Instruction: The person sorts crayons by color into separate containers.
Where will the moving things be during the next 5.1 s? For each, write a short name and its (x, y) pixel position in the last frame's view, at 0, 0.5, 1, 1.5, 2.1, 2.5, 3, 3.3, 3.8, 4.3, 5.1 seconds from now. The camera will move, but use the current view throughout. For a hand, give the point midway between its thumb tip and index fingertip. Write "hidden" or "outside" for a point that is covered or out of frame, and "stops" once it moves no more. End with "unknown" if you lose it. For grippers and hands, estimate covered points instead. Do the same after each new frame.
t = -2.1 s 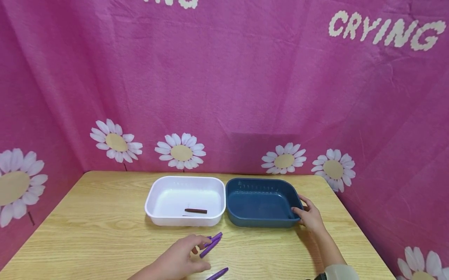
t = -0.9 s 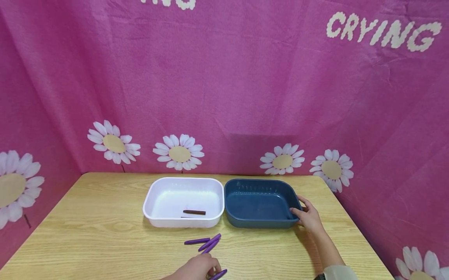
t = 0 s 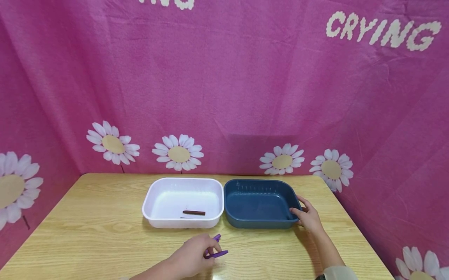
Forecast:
purple crayon: (217, 254) (217, 231) (219, 223) (223, 212) (231, 205) (237, 200) (242, 198) (243, 198) (248, 200) (250, 203) (249, 212)
left hand: (222, 253) (222, 230) (222, 221) (226, 211) (234, 204) (240, 200) (246, 197) (245, 197) (250, 199) stops

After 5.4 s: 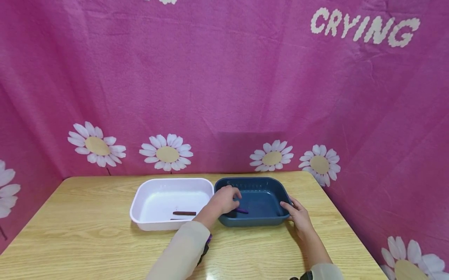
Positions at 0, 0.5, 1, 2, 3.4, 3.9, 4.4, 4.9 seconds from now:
left hand: (242, 198) (240, 196) (230, 195) (213, 200) (194, 227) (194, 235) (192, 238) (191, 240)

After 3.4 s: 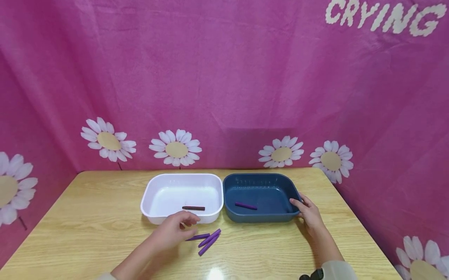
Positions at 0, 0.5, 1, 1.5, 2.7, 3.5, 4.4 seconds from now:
purple crayon: (199, 237) (199, 237) (200, 237) (199, 236) (214, 205) (228, 195) (235, 189)
left hand: (203, 222) (203, 230) (201, 233) (200, 235) (216, 205) (229, 195) (235, 189)

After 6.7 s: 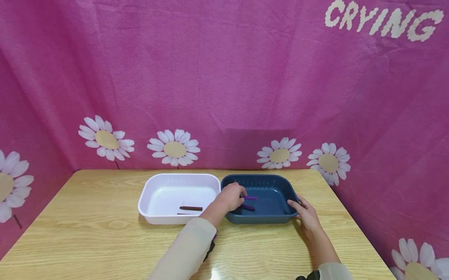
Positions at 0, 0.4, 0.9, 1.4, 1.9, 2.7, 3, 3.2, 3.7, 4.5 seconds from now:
left hand: (247, 195) (247, 195) (248, 195) (246, 195) (240, 194) (229, 194) (225, 195) (222, 197) (214, 206) (207, 230)

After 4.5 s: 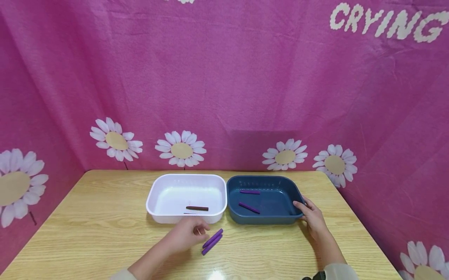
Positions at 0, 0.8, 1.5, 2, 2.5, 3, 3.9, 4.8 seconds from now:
purple crayon: (213, 238) (214, 237) (215, 237) (215, 234) (219, 229) (224, 221) (244, 202) (256, 202)
left hand: (213, 230) (213, 236) (214, 236) (213, 234) (217, 229) (222, 220) (241, 203) (252, 202)

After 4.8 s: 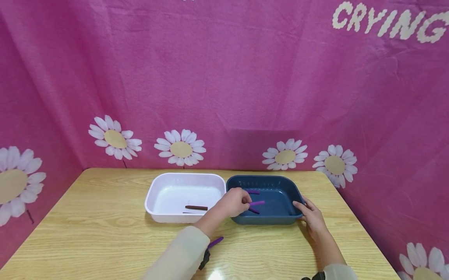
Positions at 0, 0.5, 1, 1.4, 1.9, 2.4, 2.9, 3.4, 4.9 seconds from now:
left hand: (252, 202) (260, 203) (261, 204) (258, 208) (249, 213) (234, 227) (212, 240) (212, 244) (215, 235)

